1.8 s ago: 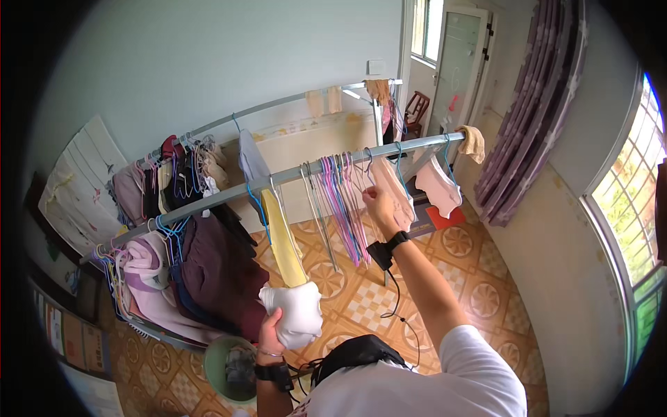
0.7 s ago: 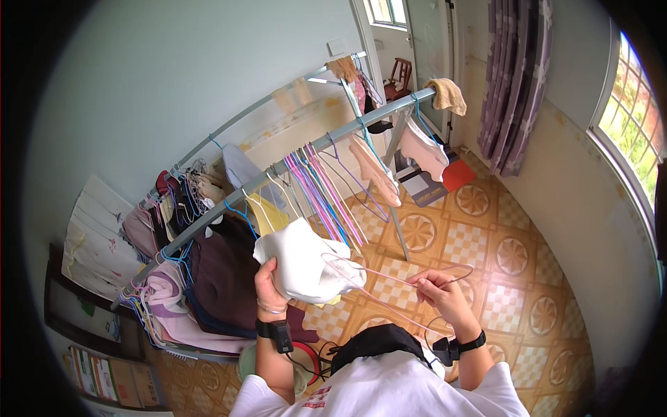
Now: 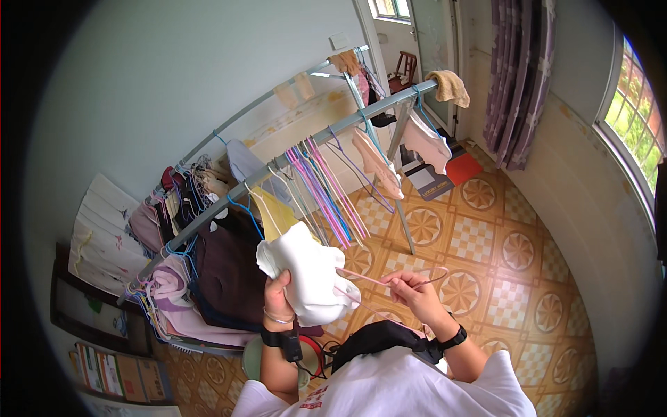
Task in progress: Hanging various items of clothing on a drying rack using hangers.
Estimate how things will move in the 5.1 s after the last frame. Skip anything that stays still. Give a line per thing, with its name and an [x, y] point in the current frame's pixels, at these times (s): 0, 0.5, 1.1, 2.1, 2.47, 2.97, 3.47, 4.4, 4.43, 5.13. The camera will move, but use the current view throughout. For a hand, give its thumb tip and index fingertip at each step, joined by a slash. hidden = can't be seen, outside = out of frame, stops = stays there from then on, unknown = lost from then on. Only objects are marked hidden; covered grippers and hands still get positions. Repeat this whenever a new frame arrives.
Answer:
white bra top: [308, 274] [319, 272] [354, 259] [345, 285] [326, 297] [340, 289] [366, 267] [370, 269] [368, 269] [367, 300]
pale pink hanger: [380, 291] [394, 252] [386, 250] [384, 243] [381, 252] [360, 250] [342, 238] [351, 254] [349, 255] [378, 265]
left hand: [286, 272]/[292, 252] [287, 279]/[287, 258] [312, 244]/[298, 222] [299, 257]/[295, 254] [295, 265]/[291, 262] [281, 269]/[278, 267] [271, 261]/[269, 261] [288, 271]/[287, 270] [287, 272]/[286, 270] [302, 260]/[304, 254]
right hand: [394, 279]/[381, 282] [429, 249]/[417, 249] [395, 236]/[385, 244] [372, 281]/[369, 275] [359, 280]/[354, 271] [380, 272]/[382, 271] [439, 241]/[433, 234] [433, 229]/[426, 218] [433, 228]/[426, 220] [441, 279]/[442, 282]

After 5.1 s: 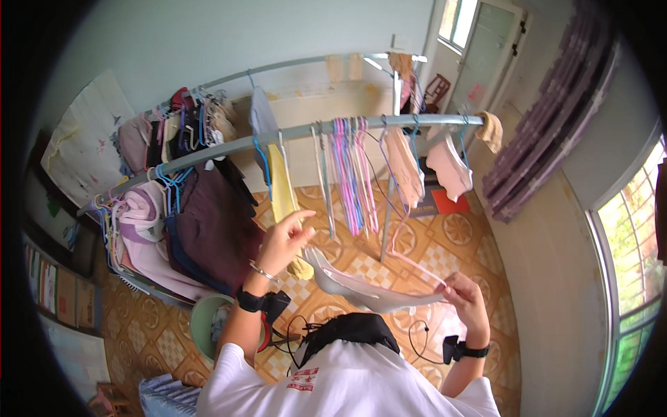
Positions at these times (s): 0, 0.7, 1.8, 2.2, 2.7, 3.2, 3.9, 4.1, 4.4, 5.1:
white bra top: [365, 292] [387, 265] [392, 286] [383, 297] [357, 257] [320, 224] [325, 246] [323, 237] [328, 203] [304, 220]
pale pink hanger: [386, 261] [403, 230] [409, 273] [403, 278] [365, 239] [327, 177] [319, 175] [327, 175] [327, 178] [294, 176]
bunch of colorful empty hangers: [349, 175] [349, 175] [349, 175] [360, 175] [371, 171] stops
left hand: [313, 232]/[315, 227] [322, 204]/[321, 204] [307, 168]/[281, 153] [359, 161]/[331, 137] [326, 171]/[320, 155] [230, 291]/[230, 283] [250, 326]/[248, 318] [252, 326]/[249, 316] [249, 315]/[246, 306] [255, 323]/[252, 315]
right hand: [442, 290]/[440, 293] [473, 249]/[463, 247] [464, 308]/[465, 310] [450, 325]/[450, 326] [394, 273]/[390, 273] [340, 203]/[337, 203] [329, 190]/[323, 191] [342, 201]/[338, 201] [347, 226]/[343, 227] [338, 204]/[332, 204]

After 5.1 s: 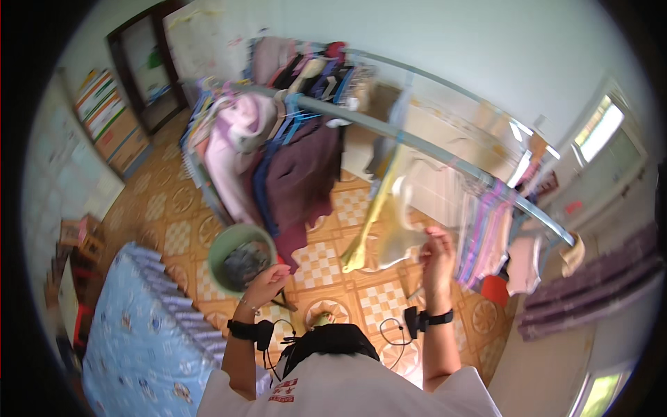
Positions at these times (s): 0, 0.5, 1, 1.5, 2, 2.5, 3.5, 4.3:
pink and grey striped headband: hidden [265, 274] [265, 274] [278, 270] [245, 223] [288, 229] [483, 315] [414, 262]
left hand: [288, 278]/[290, 269] [243, 278]/[244, 278] [274, 272]/[274, 274] [284, 294]/[285, 281] [244, 242]/[253, 239] [291, 225]/[309, 231] [395, 278]/[391, 272] [373, 236]/[371, 229]
right hand: [435, 236]/[431, 232] [431, 235]/[432, 229] [448, 299]/[460, 292] [441, 303]/[444, 298] [344, 276]/[345, 265] [340, 263]/[338, 251] [438, 316]/[448, 308] [405, 295]/[416, 288]

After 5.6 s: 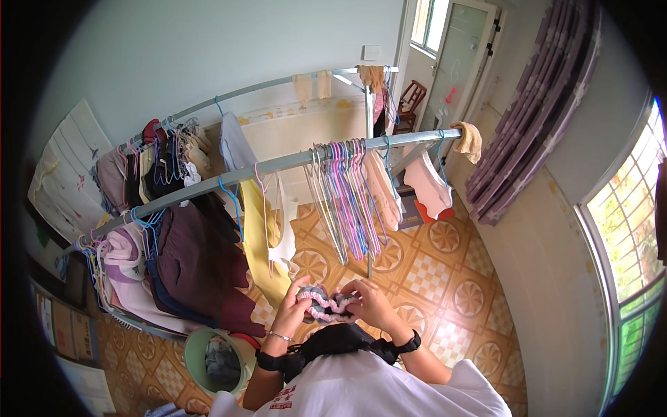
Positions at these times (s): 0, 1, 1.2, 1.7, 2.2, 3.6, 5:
pink and grey striped headband: [327, 305] [311, 300] [313, 318] [298, 356] [231, 405] [149, 404] [121, 344]
left hand: [308, 301]/[309, 286] [279, 294]/[271, 282] [285, 310]/[277, 300] [281, 361]/[270, 353] [220, 407]/[208, 398] [142, 403]/[140, 397] [117, 344]/[117, 336]
right hand: [349, 305]/[347, 292] [349, 314]/[350, 299] [338, 317]/[340, 306] [314, 349]/[313, 336] [251, 405]/[255, 394] [155, 404]/[160, 399] [124, 352]/[127, 347]

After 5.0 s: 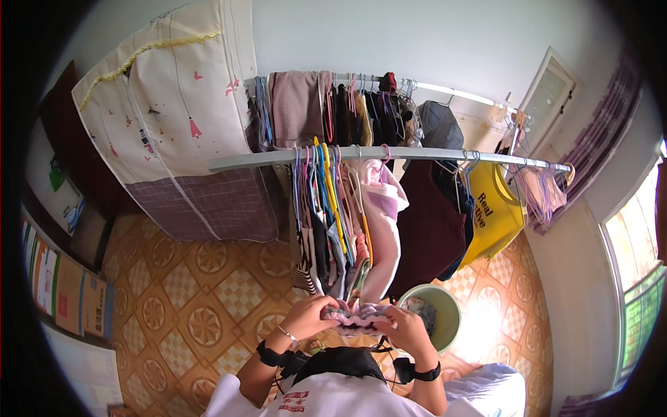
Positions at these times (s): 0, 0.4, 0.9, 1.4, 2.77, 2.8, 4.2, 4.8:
pink and grey striped headband: [356, 317] [387, 330] [395, 342] [442, 324] hidden hidden hidden hidden
left hand: [339, 321]/[336, 307] [349, 325]/[346, 313] [357, 287]/[346, 254] [314, 322]/[314, 305] [146, 333]/[142, 322] [147, 331]/[143, 320] [77, 236]/[78, 236] [64, 216]/[64, 216]
right hand: [378, 325]/[384, 315] [407, 327]/[416, 327] [418, 342]/[427, 341] [450, 327]/[456, 330] [183, 303]/[189, 293] [181, 297]/[189, 288] [87, 213]/[89, 212] [73, 195]/[74, 196]

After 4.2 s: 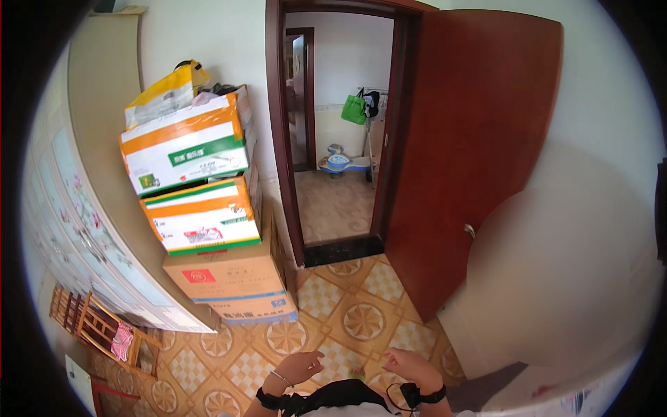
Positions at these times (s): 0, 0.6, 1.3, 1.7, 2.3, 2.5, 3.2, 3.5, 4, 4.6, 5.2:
left hand: [322, 366]/[323, 357] [328, 228]/[330, 229] [327, 164]/[329, 164] [331, 146]/[331, 147] [334, 132]/[334, 134] [331, 131]/[332, 132] [331, 129]/[332, 130] [357, 124]/[357, 125] [392, 125]/[393, 127] [422, 123]/[422, 125] [448, 121]/[447, 123]
right hand: [384, 365]/[388, 355] [377, 229]/[378, 231] [362, 162]/[363, 164] [359, 149]/[360, 150] [356, 137]/[357, 139] [353, 138]/[354, 139] [351, 127]/[352, 129] [375, 129]/[376, 130] [406, 133]/[407, 134] [432, 135]/[434, 137] [461, 124]/[461, 124]

